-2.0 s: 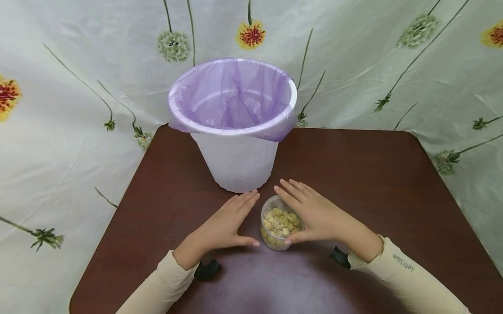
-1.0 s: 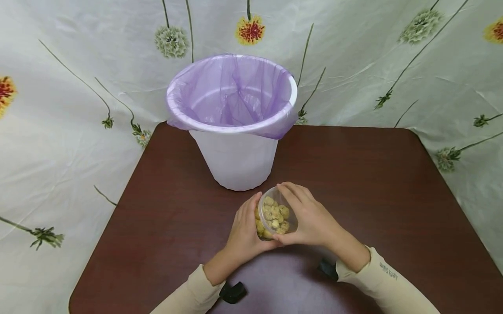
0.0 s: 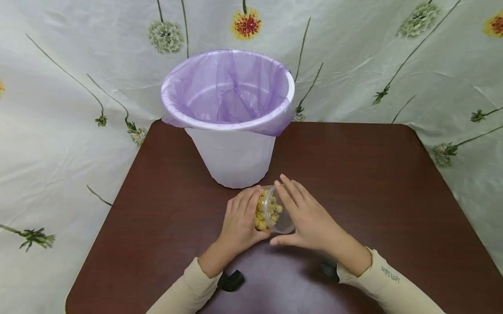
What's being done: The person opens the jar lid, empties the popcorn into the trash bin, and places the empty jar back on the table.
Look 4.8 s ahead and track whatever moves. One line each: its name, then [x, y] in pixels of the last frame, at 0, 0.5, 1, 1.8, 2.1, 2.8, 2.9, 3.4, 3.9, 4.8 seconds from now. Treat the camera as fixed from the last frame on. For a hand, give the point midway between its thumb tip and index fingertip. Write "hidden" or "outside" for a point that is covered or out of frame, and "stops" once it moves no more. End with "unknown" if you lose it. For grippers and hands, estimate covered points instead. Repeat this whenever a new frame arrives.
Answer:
round clear plastic lid: [281, 209] [280, 210] [281, 210] [282, 210] [280, 211] [313, 198] [316, 198] [323, 203] [328, 201] [328, 201]
right hand: [263, 213] [262, 210] [263, 205] [267, 206] [263, 211] [296, 196] [300, 195] [308, 200] [308, 181] [282, 82]

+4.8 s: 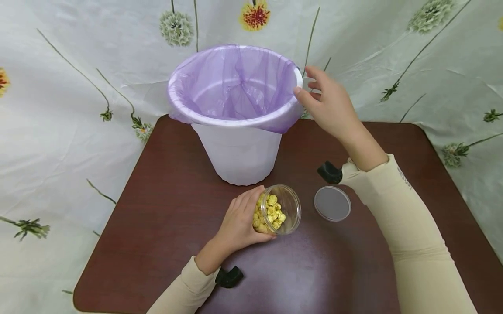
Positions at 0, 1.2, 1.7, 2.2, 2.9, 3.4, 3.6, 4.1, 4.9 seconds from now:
clear plastic jar: [275, 211] [237, 185] [194, 120] [187, 42] [208, 30] [207, 50] [204, 39] [223, 22] [203, 9]
yellow popcorn: [270, 214] [235, 187] [197, 131] [189, 56] [203, 39] [218, 64] [233, 79] hidden hidden
left hand: [260, 212] [219, 188] [184, 129] [173, 45] [198, 27] [197, 42] [206, 22] [224, 7] [192, 9]

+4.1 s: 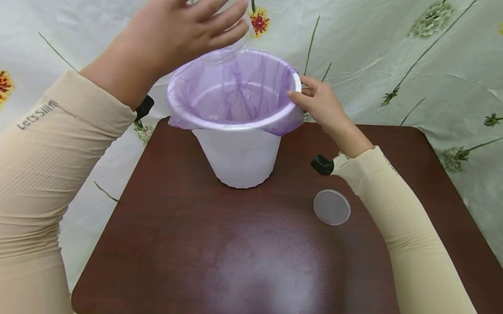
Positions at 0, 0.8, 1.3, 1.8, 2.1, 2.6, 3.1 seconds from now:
clear plastic jar: [218, 31] [199, 17] [212, 49] [277, 126] [291, 166] [288, 201] [286, 210]
left hand: [218, 15] [188, 18] [197, 31] [254, 124] [268, 164] [269, 201] [271, 209]

